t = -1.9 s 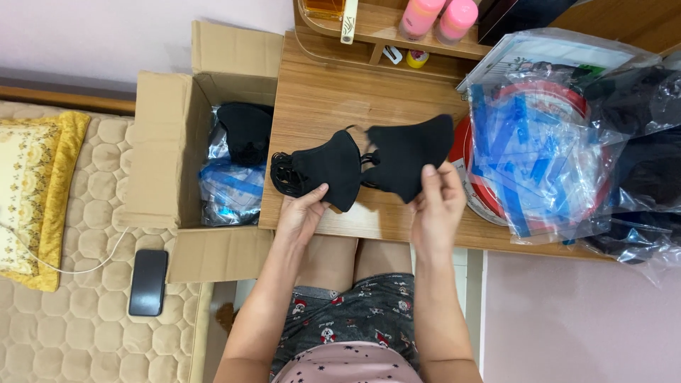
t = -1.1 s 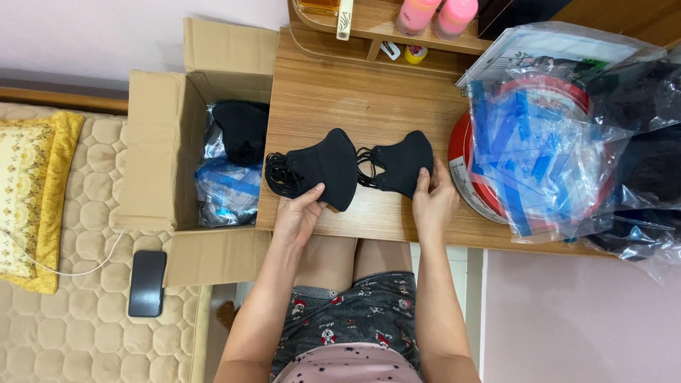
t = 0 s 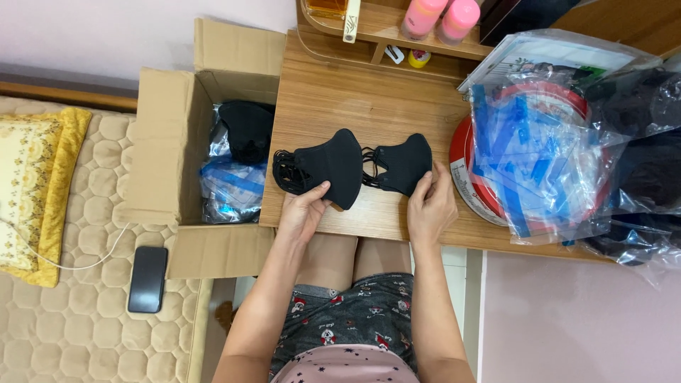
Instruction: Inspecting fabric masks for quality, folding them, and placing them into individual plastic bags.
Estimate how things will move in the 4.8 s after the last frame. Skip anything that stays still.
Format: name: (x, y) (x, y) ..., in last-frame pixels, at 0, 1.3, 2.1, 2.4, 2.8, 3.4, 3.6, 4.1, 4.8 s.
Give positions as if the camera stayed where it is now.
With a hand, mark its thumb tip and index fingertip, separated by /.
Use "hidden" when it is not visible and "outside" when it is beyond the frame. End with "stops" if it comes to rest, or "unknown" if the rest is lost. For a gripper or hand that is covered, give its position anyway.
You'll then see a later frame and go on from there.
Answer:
black fabric mask: (333, 169) (329, 169) (332, 170) (361, 173) (414, 153) (409, 163) (408, 164) stops
right hand: (429, 174)/(432, 164) (347, 187)/(351, 174) (347, 189)/(340, 183) (391, 184)/(395, 177) (434, 167)/(433, 171) (427, 174)/(432, 172) (425, 176)/(437, 168) (422, 177)/(422, 167) (395, 180)/(392, 167)

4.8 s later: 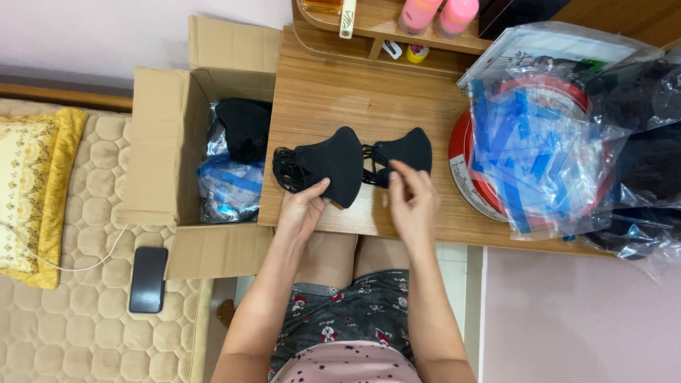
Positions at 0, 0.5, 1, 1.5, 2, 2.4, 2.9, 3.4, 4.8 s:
black fabric mask: (333, 167) (333, 166) (332, 166) (331, 166) (325, 167) (322, 169) (321, 168) (415, 146) (404, 159)
right hand: (395, 177)/(392, 163) (351, 186)/(365, 158) (349, 187)/(364, 156) (348, 186)/(354, 164) (344, 188)/(344, 178) (349, 186)/(346, 177) (348, 183)/(347, 176) (435, 166)/(436, 164) (420, 170)/(416, 158)

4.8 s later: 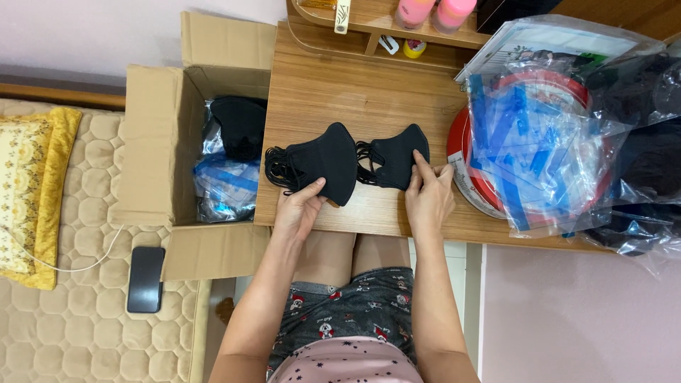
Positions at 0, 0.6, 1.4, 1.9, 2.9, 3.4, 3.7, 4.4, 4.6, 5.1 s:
black fabric mask: (328, 164) (328, 164) (329, 165) (328, 165) (315, 166) (317, 169) (326, 162) (411, 147) (404, 153) (404, 157)
right hand: (418, 168)/(414, 156) (418, 167)/(415, 154) (347, 180)/(360, 152) (344, 182)/(359, 151) (333, 188)/(333, 179) (347, 186)/(345, 175) (342, 189)/(333, 181) (431, 160)/(430, 158) (426, 163)/(426, 159) (426, 166)/(432, 156)

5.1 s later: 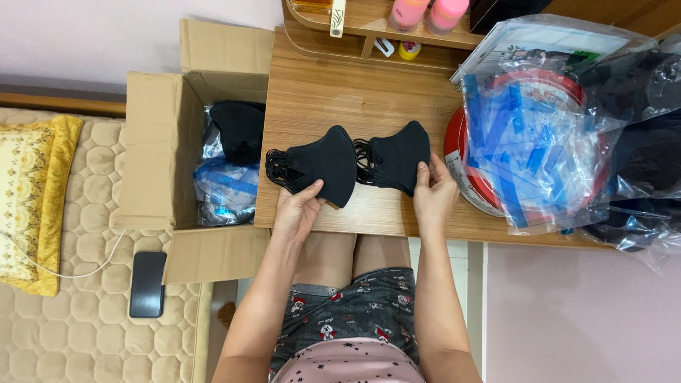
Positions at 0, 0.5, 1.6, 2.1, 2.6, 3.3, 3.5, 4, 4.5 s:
black fabric mask: (327, 166) (327, 166) (328, 166) (326, 167) (326, 167) (321, 168) (318, 170) (319, 171) (384, 173)
right hand: (424, 165)/(430, 155) (421, 166)/(431, 152) (346, 183)/(357, 157) (341, 187)/(355, 158) (342, 183)/(351, 167) (342, 180)/(345, 175) (340, 178)/(342, 174) (346, 180)/(344, 173) (418, 181)/(422, 172)

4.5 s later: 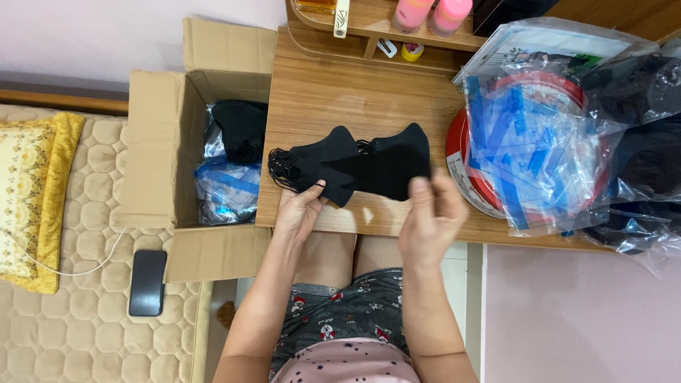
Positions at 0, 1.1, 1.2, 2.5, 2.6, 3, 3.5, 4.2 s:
black fabric mask: (387, 172) (404, 151) (405, 155) stops
right hand: (421, 180)/(425, 172) (425, 155)/(432, 146) (425, 159)/(432, 151) (420, 164)/(422, 153) (414, 164)/(416, 150) (354, 178)/(358, 154) (342, 185)/(346, 161) (347, 182)/(343, 166)

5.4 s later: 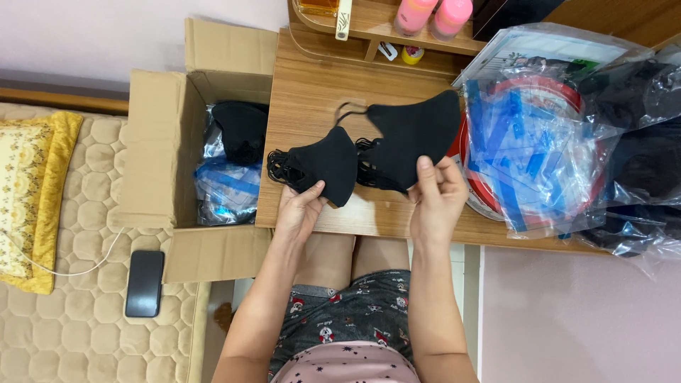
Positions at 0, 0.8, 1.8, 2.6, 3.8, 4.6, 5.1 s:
stack of black fabric masks: (322, 168) (323, 167) (325, 166) (325, 167) (327, 160) (329, 189) (328, 189)
black fabric mask: (416, 138) (405, 158) (403, 158) (405, 160) (405, 160) hidden hidden
black fabric mask: (328, 168) (328, 167) (331, 166) (330, 166) (326, 172) (416, 177) (417, 186)
left hand: (325, 184)/(311, 161) (323, 184)/(309, 162) (325, 184)/(311, 162) (324, 183)/(311, 161) (328, 185)/(314, 162) (332, 207)/(313, 179) (329, 207)/(315, 183)
right hand: (423, 160)/(422, 161) (423, 166)/(430, 159) (418, 168)/(422, 156) (347, 187)/(361, 157) (359, 182)/(357, 174) (436, 186)/(437, 183) (436, 201)/(448, 187)

